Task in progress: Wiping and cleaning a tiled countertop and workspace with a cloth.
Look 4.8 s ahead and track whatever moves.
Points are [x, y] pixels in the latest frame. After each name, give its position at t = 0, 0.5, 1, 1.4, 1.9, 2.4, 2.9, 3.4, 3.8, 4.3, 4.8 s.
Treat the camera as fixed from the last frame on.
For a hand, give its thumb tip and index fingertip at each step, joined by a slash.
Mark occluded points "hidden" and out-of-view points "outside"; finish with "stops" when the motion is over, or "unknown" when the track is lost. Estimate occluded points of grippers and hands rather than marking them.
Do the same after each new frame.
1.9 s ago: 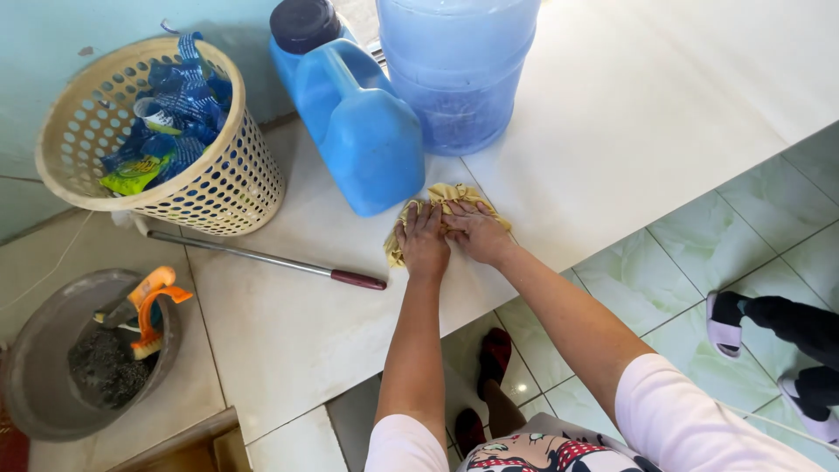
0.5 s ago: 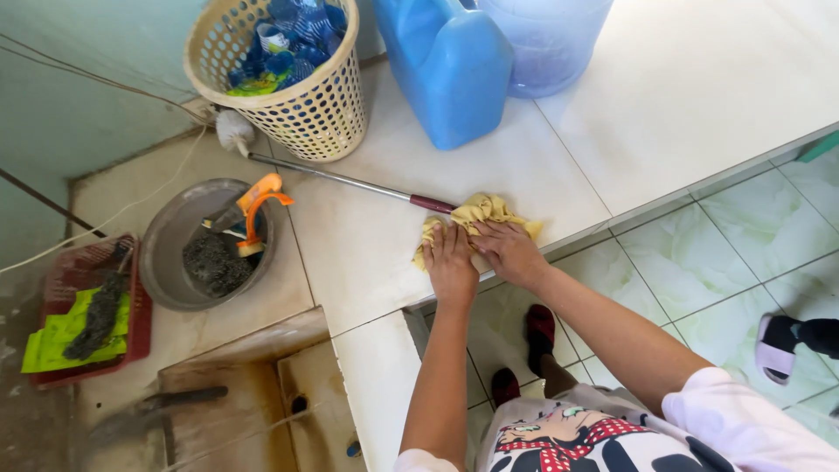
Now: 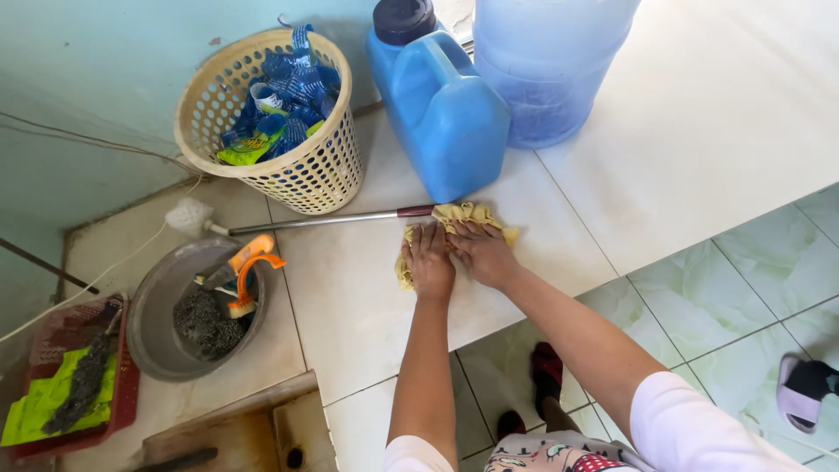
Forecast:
yellow cloth: [452, 231] [460, 273] [425, 290] [407, 237] [396, 216] [416, 307] [395, 324] [390, 279] [368, 264] [388, 322] [441, 294]
left hand: [442, 246]/[440, 223] [440, 303]/[445, 281] [421, 327]/[410, 299] [391, 255]/[387, 235] [375, 235]/[380, 215] [403, 337]/[406, 316] [343, 310]/[335, 284] [384, 284]/[368, 263] [361, 268]/[347, 247] [390, 352]/[386, 337] [437, 316]/[426, 282]
right hand: [462, 252]/[450, 233] [473, 302]/[454, 289] [436, 330]/[416, 310] [411, 265]/[392, 242] [406, 234]/[385, 226] [436, 334]/[415, 329] [374, 285]/[350, 270] [387, 282]/[368, 262] [370, 260]/[353, 243] [408, 349]/[394, 330] [447, 321]/[438, 280]

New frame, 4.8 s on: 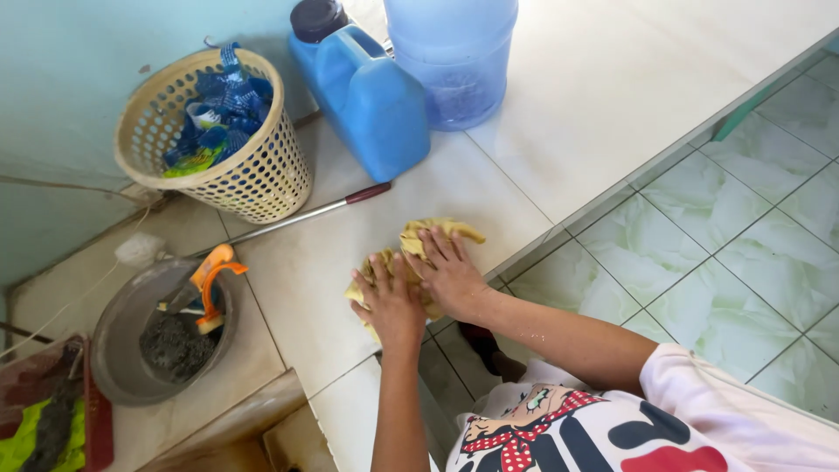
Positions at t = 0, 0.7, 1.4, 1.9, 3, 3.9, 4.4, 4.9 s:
yellow cloth: [412, 265] [416, 238] [458, 227] [436, 170] [488, 262] [394, 298] [411, 297] [417, 342]
left hand: [412, 287]/[397, 256] [411, 260]/[404, 240] [474, 247]/[455, 224] [451, 178]/[437, 165] [488, 279]/[484, 261] [387, 306]/[370, 295] [412, 308]/[392, 299] [442, 356]/[418, 357]
right hand: [421, 288]/[408, 253] [433, 250]/[418, 232] [479, 250]/[469, 219] [458, 175]/[445, 158] [506, 272]/[496, 257] [395, 305]/[370, 292] [416, 296]/[392, 299] [432, 347]/[402, 349]

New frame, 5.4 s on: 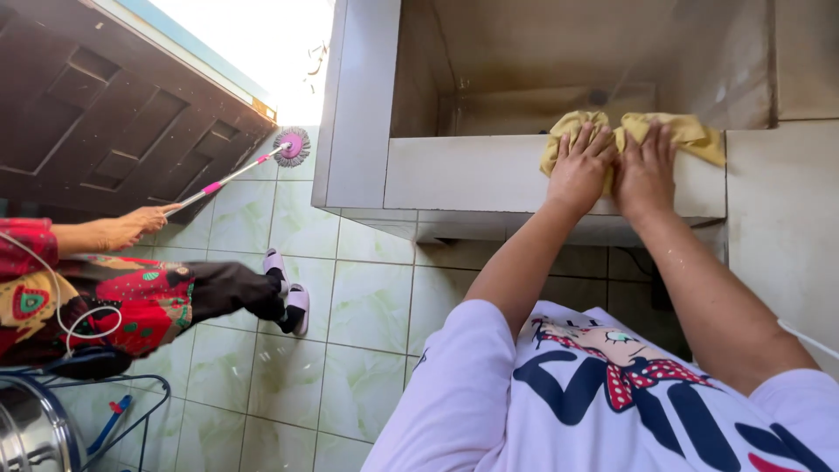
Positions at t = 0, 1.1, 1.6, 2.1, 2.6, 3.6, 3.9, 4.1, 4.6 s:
yellow cloth: [621, 142] [519, 182] [478, 132] [435, 173] [400, 170] [566, 125] [643, 123] [681, 117] [721, 96]
left hand: [606, 161]/[617, 140] [499, 194]/[507, 178] [485, 155]/[493, 141] [415, 186]/[427, 170] [418, 195]/[408, 171] [584, 146]/[591, 124] [661, 154]/[670, 131] [691, 155]/[711, 125] [735, 119]/[759, 100]
right hand: [616, 156]/[631, 125] [512, 189]/[515, 163] [491, 151]/[493, 124] [430, 184]/[432, 158] [428, 199]/[428, 161] [602, 154]/[606, 121] [681, 154]/[693, 123] [699, 158]/[731, 132] [750, 126]/[787, 100]

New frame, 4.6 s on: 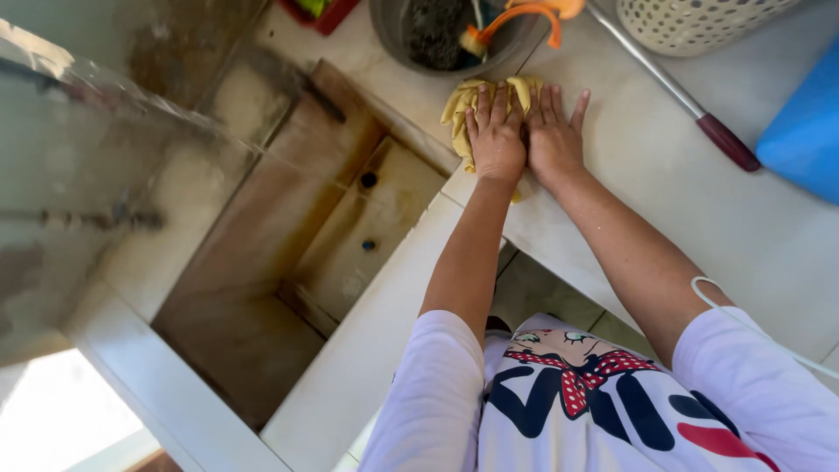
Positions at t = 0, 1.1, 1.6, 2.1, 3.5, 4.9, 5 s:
yellow cloth: [490, 115] [688, 277] [696, 214] [783, 119] [722, 295] [807, 189] [781, 217]
left hand: [518, 123]/[519, 96] [685, 278]/[715, 261] [679, 262]/[708, 224] [751, 160]/[798, 124] [671, 326]/[718, 294] [759, 217]/[794, 202] [740, 242]/[773, 228]
right hand: [534, 122]/[537, 85] [700, 297]/[736, 264] [685, 268]/[715, 233] [761, 167]/[799, 130] [691, 340]/[736, 316] [774, 237]/[798, 217] [752, 261]/[774, 242]

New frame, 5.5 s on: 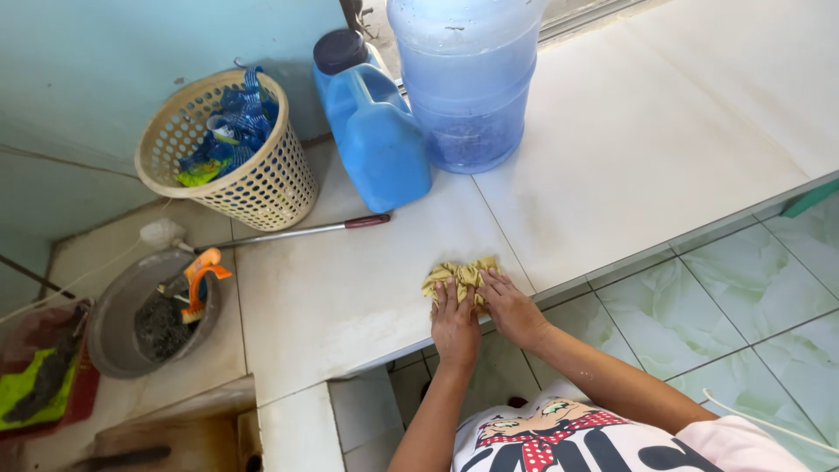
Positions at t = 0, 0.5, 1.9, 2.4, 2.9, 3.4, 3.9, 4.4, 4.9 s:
yellow cloth: [461, 279] [453, 219] [577, 225] [567, 137] [551, 93] [569, 117] [617, 210] [569, 200] [552, 163]
left hand: [472, 307]/[470, 285] [457, 240]/[460, 217] [597, 253]/[579, 223] [573, 148]/[566, 131] [554, 105]/[541, 91] [581, 133]/[572, 116] [622, 237]/[619, 214] [568, 221]/[566, 196] [554, 179]/[551, 158]
right hand: [490, 304]/[480, 290] [474, 234]/[465, 216] [601, 248]/[586, 220] [578, 152]/[569, 131] [556, 106]/[545, 92] [587, 132]/[576, 115] [642, 236]/[627, 213] [587, 217]/[574, 193] [564, 178]/[553, 158]

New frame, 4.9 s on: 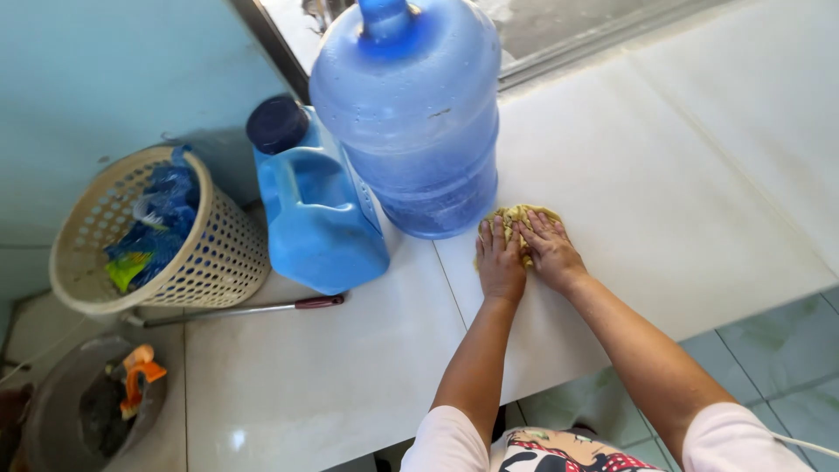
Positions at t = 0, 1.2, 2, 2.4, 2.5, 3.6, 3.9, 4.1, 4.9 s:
yellow cloth: [518, 228] [483, 347] [482, 272] [463, 346] [460, 356] [451, 255] [450, 298] [453, 363] [413, 336]
left hand: [520, 247]/[516, 223] [481, 368]/[479, 340] [478, 291]/[479, 267] [463, 378]/[461, 352] [459, 389]/[458, 362] [450, 276]/[447, 248] [450, 327]/[450, 301] [457, 394]/[454, 370] [420, 356]/[410, 333]
right hand: [532, 245]/[519, 221] [493, 364]/[484, 336] [499, 292]/[484, 268] [491, 371]/[471, 347] [487, 380]/[468, 357] [469, 269]/[453, 247] [476, 321]/[458, 298] [483, 388]/[466, 365] [432, 363]/[411, 337]

